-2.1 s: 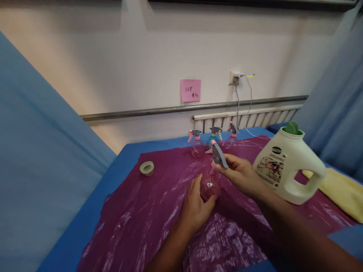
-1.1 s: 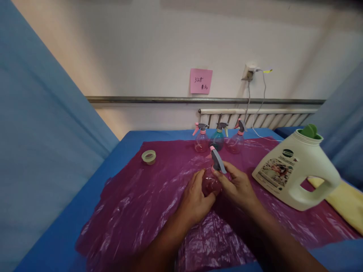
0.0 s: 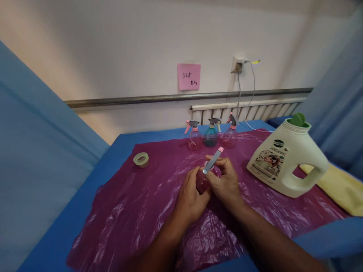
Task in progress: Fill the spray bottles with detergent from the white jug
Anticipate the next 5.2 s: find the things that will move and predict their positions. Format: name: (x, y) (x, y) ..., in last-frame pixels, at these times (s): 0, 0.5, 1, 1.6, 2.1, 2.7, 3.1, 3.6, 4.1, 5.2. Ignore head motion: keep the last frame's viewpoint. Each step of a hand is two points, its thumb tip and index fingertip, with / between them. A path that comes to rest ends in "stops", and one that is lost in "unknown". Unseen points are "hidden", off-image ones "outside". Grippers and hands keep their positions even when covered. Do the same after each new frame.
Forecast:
left hand: (210, 187)/(202, 168) (211, 188)/(202, 168) (211, 188)/(202, 168) (212, 187)/(204, 169) (213, 188)/(203, 168) (212, 187)/(203, 168) (212, 186)/(204, 167) (213, 186)/(205, 168) (215, 187)/(205, 168) (204, 177)/(194, 158)

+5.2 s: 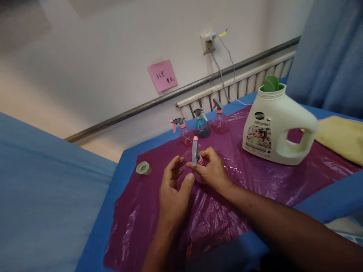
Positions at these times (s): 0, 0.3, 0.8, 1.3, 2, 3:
clear pink spray bottle: (199, 174) (201, 174) (203, 172) (201, 173) (169, 166) (165, 149)
grey and pink spray head: (195, 152) (195, 152) (195, 151) (194, 151) (153, 145) (154, 132)
left hand: (190, 174)/(179, 157) (199, 161)/(196, 157) (197, 164)/(199, 149) (201, 161)/(198, 155) (162, 153)/(159, 152) (160, 138)/(156, 134)
right hand: (189, 162)/(199, 158) (196, 163)/(199, 157) (194, 165)/(197, 149) (197, 162)/(195, 149) (215, 170)/(215, 149) (287, 180)/(284, 169)

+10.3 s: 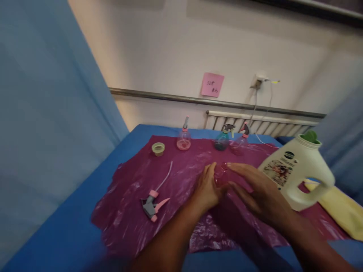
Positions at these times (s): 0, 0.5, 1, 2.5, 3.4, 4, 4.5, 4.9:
clear pink spray bottle: (222, 174) (219, 170) (216, 168) (220, 173) (222, 173) stops

